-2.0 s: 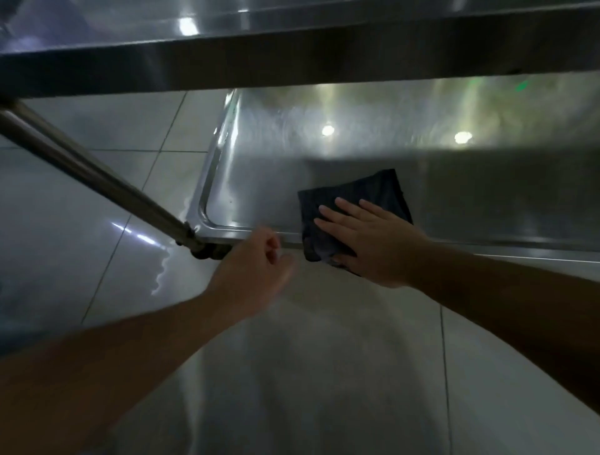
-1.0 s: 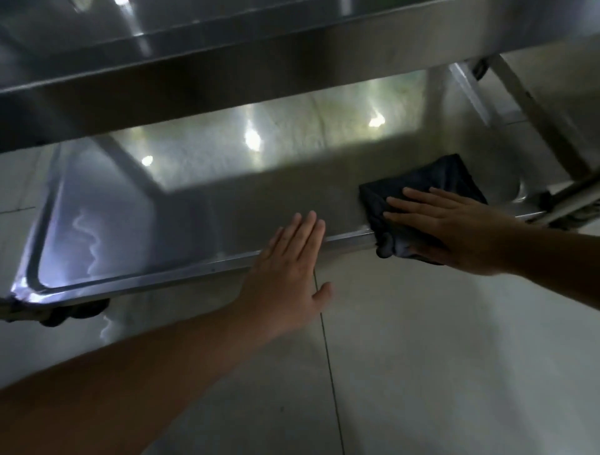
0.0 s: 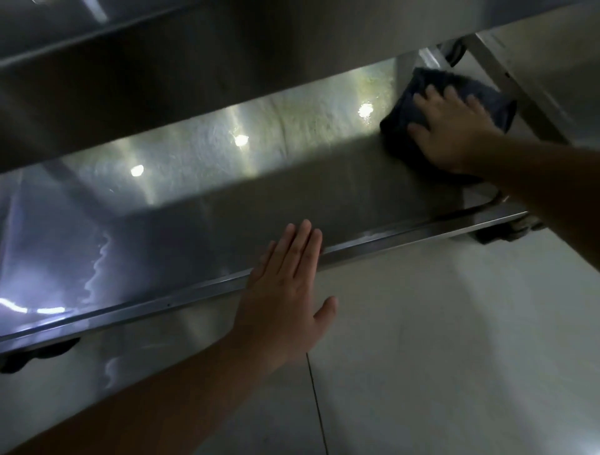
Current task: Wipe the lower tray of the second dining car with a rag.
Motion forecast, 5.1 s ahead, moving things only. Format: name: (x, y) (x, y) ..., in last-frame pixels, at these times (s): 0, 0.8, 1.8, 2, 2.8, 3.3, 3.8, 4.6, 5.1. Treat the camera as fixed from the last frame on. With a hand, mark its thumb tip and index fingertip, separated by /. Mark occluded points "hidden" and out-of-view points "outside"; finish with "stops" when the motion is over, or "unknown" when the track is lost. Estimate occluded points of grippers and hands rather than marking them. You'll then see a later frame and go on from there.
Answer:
dark grey rag: (448, 117) (311, 156) (457, 148) (416, 161) (304, 174) (263, 174) (190, 219) (407, 208) (465, 197)
left hand: (331, 294)/(310, 231) (329, 298)/(312, 230) (306, 281)/(295, 217) (183, 259)/(162, 218) (103, 268)/(83, 240) (97, 268)/(85, 239) (97, 262)/(87, 237) (110, 271)/(96, 241) (207, 266)/(192, 225)
right hand: (408, 125)/(416, 95) (283, 173)/(278, 140) (409, 146)/(428, 115) (367, 158)/(392, 128) (260, 173)/(294, 145) (236, 190)/(239, 154) (149, 242)/(165, 197) (384, 261)/(375, 191) (452, 232)/(443, 184)

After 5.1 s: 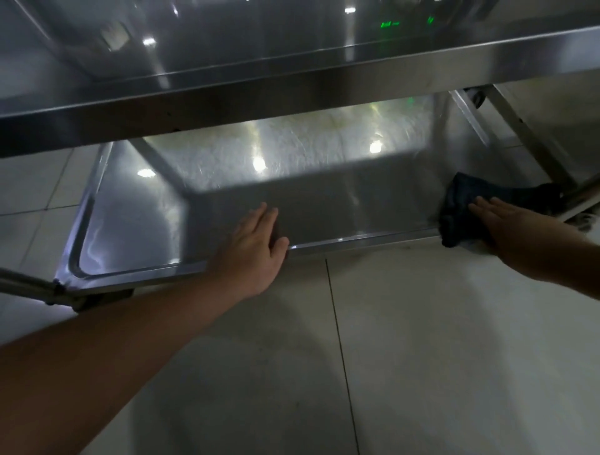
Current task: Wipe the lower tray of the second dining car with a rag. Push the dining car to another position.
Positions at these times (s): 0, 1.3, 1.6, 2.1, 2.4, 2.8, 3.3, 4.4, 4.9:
dark grey rag: (492, 206) hidden hidden hidden hidden hidden hidden outside outside

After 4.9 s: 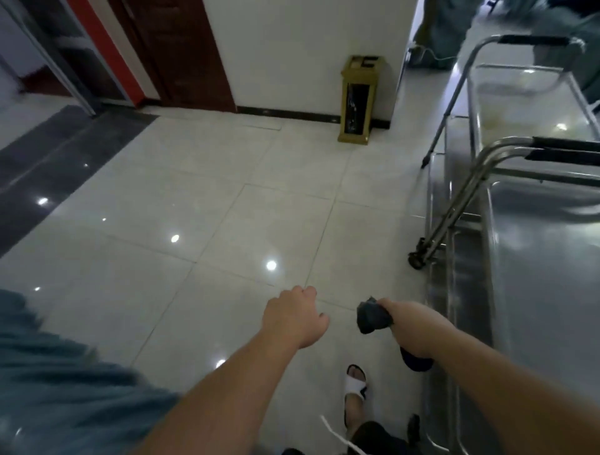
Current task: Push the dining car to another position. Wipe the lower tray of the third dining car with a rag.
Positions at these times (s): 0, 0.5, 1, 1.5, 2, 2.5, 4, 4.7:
dark grey rag: (376, 317) (418, 216) (447, 195) (441, 223) (424, 262) (429, 281) (437, 278) (446, 280)
left hand: (324, 312)/(311, 292) (385, 208)/(377, 197) (416, 179)/(418, 175) (425, 207)/(430, 206) (413, 242)/(419, 241) (422, 266)/(429, 266) (440, 251)/(442, 252) (439, 252)/(435, 251)
right hand: (393, 322)/(381, 300) (435, 220)/(425, 216) (443, 204)/(452, 200) (441, 231)/(447, 232) (421, 268)/(422, 265) (428, 285)/(432, 284) (429, 269)/(441, 270) (436, 273)/(450, 272)

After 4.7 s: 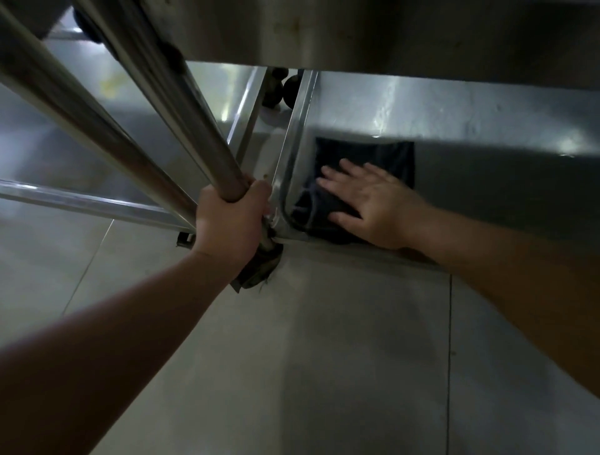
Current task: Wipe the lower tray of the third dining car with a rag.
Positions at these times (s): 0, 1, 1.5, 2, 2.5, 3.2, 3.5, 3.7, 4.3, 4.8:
dark grey rag: (356, 188) (329, 219) (336, 121) (328, 205) (419, 228) outside outside outside outside outside
left hand: (265, 187)/(262, 201) (261, 190)/(258, 202) (264, 192)/(255, 208) (263, 187)/(258, 200) (330, 277)/(319, 260) (466, 295)/(457, 223) (523, 317)/(540, 245) (543, 335)/(570, 263) (548, 349)/(575, 267) (536, 349)/(560, 267)
right hand: (333, 214)/(321, 176) (315, 248)/(294, 215) (285, 121)/(302, 99) (290, 249)/(286, 205) (399, 267)/(380, 227) (586, 302)/(568, 257) outside outside outside outside

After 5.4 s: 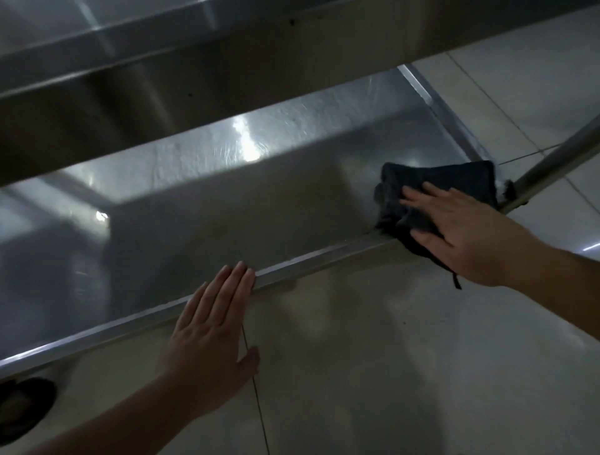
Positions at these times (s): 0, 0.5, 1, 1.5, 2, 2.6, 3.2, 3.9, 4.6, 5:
dark grey rag: (437, 206) (420, 119) (444, 145) (332, 206) (381, 156) (404, 140) (229, 231) (155, 224) (268, 182) (200, 244)
left hand: (255, 353)/(247, 270) (256, 355)/(247, 270) (255, 357)/(246, 273) (255, 359)/(248, 272) (257, 357)/(247, 270) (219, 323)/(211, 258) (87, 289)/(73, 256) (76, 288)/(71, 255) (82, 285)/(68, 257) (86, 287)/(73, 256)
right hand: (413, 232)/(401, 196) (375, 123)/(388, 101) (399, 152)/(405, 126) (307, 235)/(291, 196) (336, 157)/(351, 131) (367, 140)/(390, 116) (212, 273)/(199, 231) (120, 258)/(122, 218) (224, 189)/(244, 155) (174, 282)/(169, 237)

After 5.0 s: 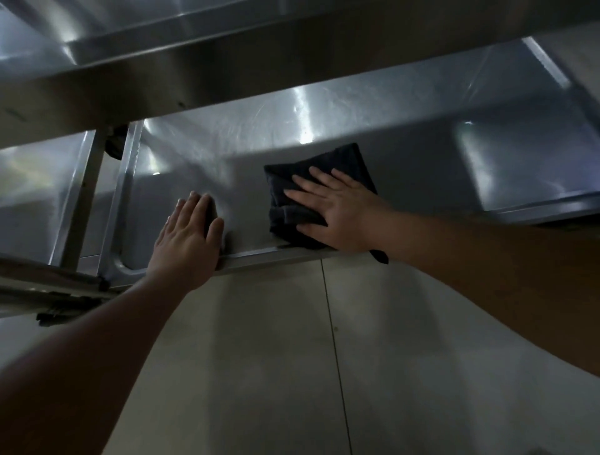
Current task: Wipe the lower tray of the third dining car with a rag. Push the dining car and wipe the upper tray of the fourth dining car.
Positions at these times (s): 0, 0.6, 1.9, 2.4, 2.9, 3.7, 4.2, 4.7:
dark grey rag: (321, 195) (380, 213) outside hidden hidden hidden hidden hidden
left hand: (218, 218)/(204, 192) (227, 221)/(210, 195) outside/(37, 407) unknown
right hand: (299, 223)/(289, 186) (373, 248)/(346, 213) outside unknown

